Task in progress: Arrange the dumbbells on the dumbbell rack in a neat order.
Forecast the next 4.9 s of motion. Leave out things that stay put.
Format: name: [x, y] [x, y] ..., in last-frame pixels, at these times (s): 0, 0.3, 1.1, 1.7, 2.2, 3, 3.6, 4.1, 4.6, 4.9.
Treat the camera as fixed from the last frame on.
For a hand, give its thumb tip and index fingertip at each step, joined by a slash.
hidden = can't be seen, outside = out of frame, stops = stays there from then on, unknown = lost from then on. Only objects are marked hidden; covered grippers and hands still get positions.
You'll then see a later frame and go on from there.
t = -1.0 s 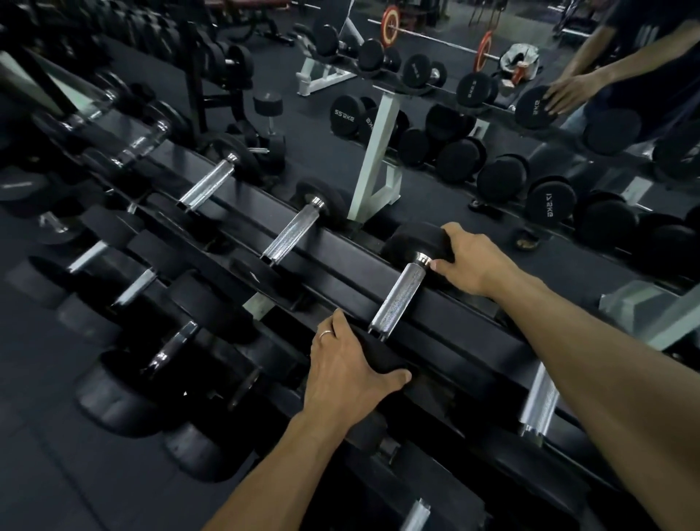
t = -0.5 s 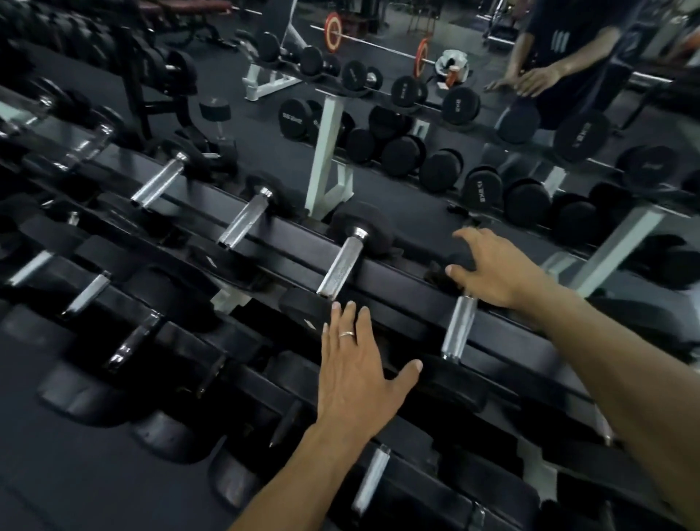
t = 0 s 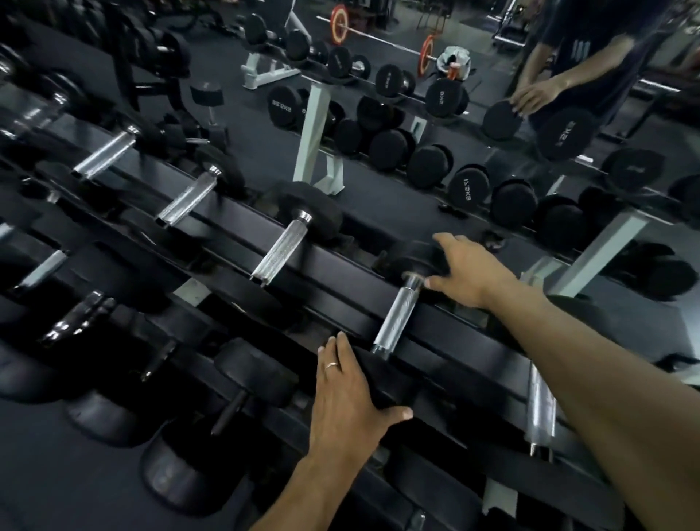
black 12 kg dumbbell: [540, 403] [540, 403] [540, 403] [558, 399] [553, 397] [549, 393] stops
left hand: [414, 400]/[336, 324] [413, 401]/[340, 320] [484, 397]/[412, 327] [674, 514]/[502, 426] [633, 519]/[525, 419] outside/[647, 464] outside/[685, 524] outside/[693, 519] outside/[679, 504] outside/[694, 510]
right hand: [424, 281]/[436, 237] [422, 276]/[431, 253] [501, 298]/[508, 254] [569, 340]/[576, 308] [580, 344]/[596, 324] [678, 404]/[675, 342] outside outside outside outside

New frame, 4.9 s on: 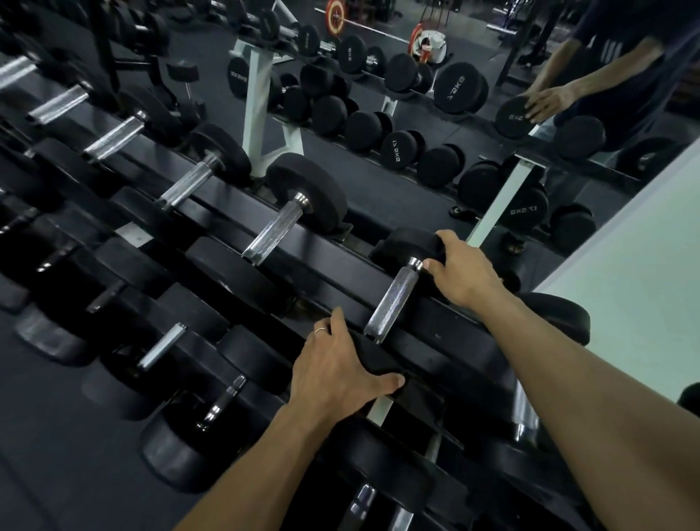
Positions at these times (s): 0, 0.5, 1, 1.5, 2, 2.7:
small black dumbbell with chrome handle: [526, 405] [526, 405] [541, 387] [538, 383] [529, 381] [529, 381]
left hand: [406, 374]/[340, 300] [570, 460]/[473, 372] [607, 492]/[474, 403] [592, 490]/[473, 396] [623, 504]/[518, 408] outside
right hand: [424, 259]/[435, 236] [554, 319]/[567, 285] [565, 331]/[566, 307] [567, 333]/[575, 306] [645, 410]/[661, 352] outside

